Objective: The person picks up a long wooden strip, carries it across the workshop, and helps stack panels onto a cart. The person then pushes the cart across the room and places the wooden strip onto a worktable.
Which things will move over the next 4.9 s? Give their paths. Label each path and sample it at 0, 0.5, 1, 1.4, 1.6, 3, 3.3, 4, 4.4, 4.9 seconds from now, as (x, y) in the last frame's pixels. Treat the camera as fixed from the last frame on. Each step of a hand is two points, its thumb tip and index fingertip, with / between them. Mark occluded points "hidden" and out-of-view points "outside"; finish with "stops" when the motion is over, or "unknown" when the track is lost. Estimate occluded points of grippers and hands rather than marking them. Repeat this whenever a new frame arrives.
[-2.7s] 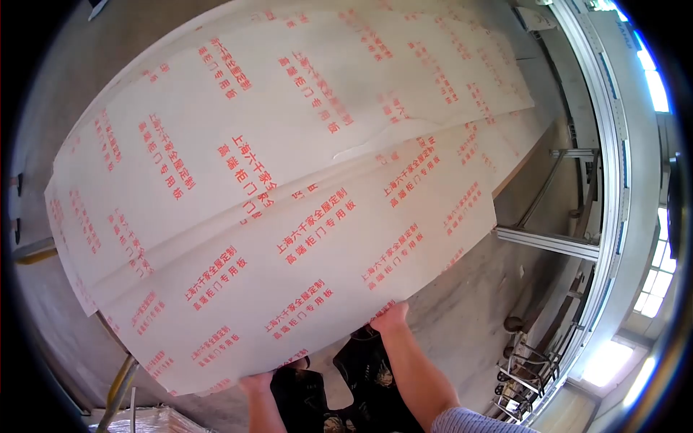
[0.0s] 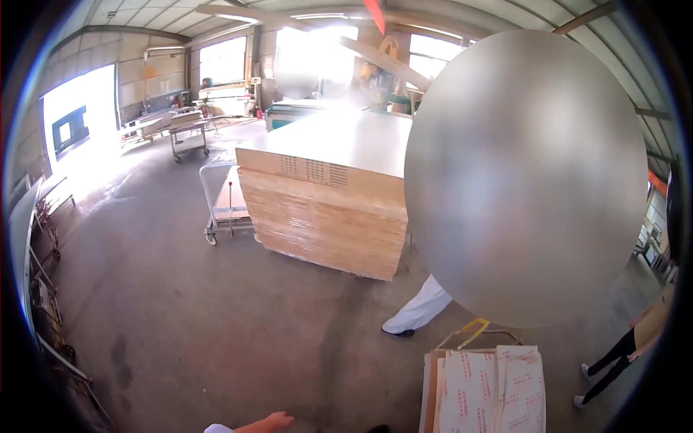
platform cart with yellow handle: (476, 384) (476, 384) (476, 384) (476, 384) (531, 302) (562, 295) (559, 294) (555, 291) (553, 281) (549, 284)
white panel with red printed film: (466, 395) (466, 395) (466, 395) (466, 395) (466, 395) (545, 328) (539, 330) (529, 333) (528, 324) (524, 331)

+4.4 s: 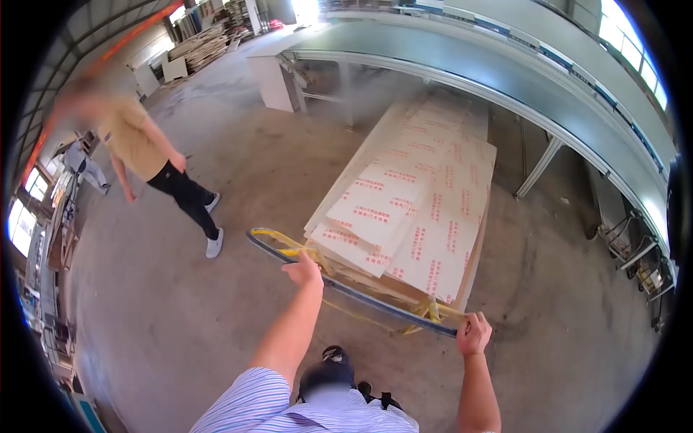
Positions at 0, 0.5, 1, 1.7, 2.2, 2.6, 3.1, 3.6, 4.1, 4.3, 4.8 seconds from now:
platform cart with yellow handle: (390, 238) (391, 235) (393, 238) (389, 241) (364, 271) stops
white panel with red printed film: (449, 227) (438, 234) (441, 255) (464, 292) hidden hidden hidden hidden hidden hidden hidden
left hand: (301, 251)/(294, 263) (302, 258)/(295, 269) (301, 267)/(289, 275) (313, 422)/(317, 426) outside outside unknown
right hand: (470, 323)/(469, 321) (468, 326)/(466, 323) (455, 335)/(455, 334) (447, 349)/(447, 347) (377, 417)/(376, 411) outside outside outside outside unknown

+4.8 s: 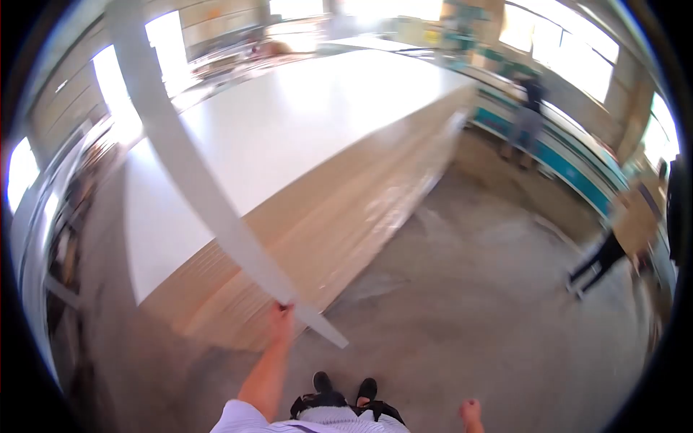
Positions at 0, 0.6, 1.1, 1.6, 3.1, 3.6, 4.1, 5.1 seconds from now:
long white wooden strip: (206, 200) (90, 295) hidden hidden hidden (69, 185) (78, 169) (96, 137)
left hand: (292, 303)/(288, 301) (117, 402)/(117, 398) unknown
right hand: (464, 405)/(463, 405) (220, 416)/(206, 392) (107, 411)/(98, 395) (74, 356)/(67, 346) unknown

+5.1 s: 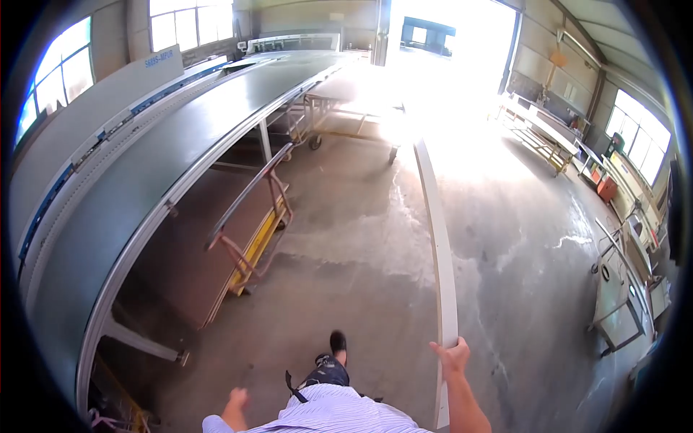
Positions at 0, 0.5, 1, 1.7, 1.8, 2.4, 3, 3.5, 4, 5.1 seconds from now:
long white wooden strip: (444, 265) (431, 151) (417, 114) (389, 84) (387, 84) hidden hidden hidden hidden hidden
left hand: (248, 392)/(249, 395) (352, 192)/(351, 196) (421, 133)/(421, 142) (390, 101)/(391, 103) (384, 101)/(385, 103) (417, 135)/(415, 136) (515, 162)/(515, 166) (534, 167)/(533, 168) (567, 187)/(566, 187) (622, 222)/(621, 223)
right hand: (435, 345)/(451, 344) (427, 175)/(439, 179) (416, 123)/(424, 125) (415, 98)/(419, 99) (426, 118)/(428, 120) (455, 164)/(455, 167) (502, 208)/(500, 208) (562, 199)/(561, 199) (586, 207)/(585, 210) (625, 233)/(624, 236)

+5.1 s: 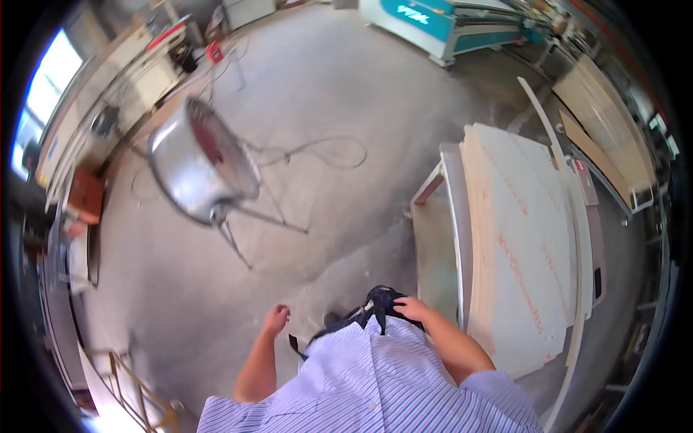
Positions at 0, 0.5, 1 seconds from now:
left hand: (287, 309)/(288, 309) (293, 184)/(292, 189) (323, 68)/(321, 71)
right hand: (395, 308)/(396, 302) (393, 144)/(397, 148) (404, 84)/(404, 87)

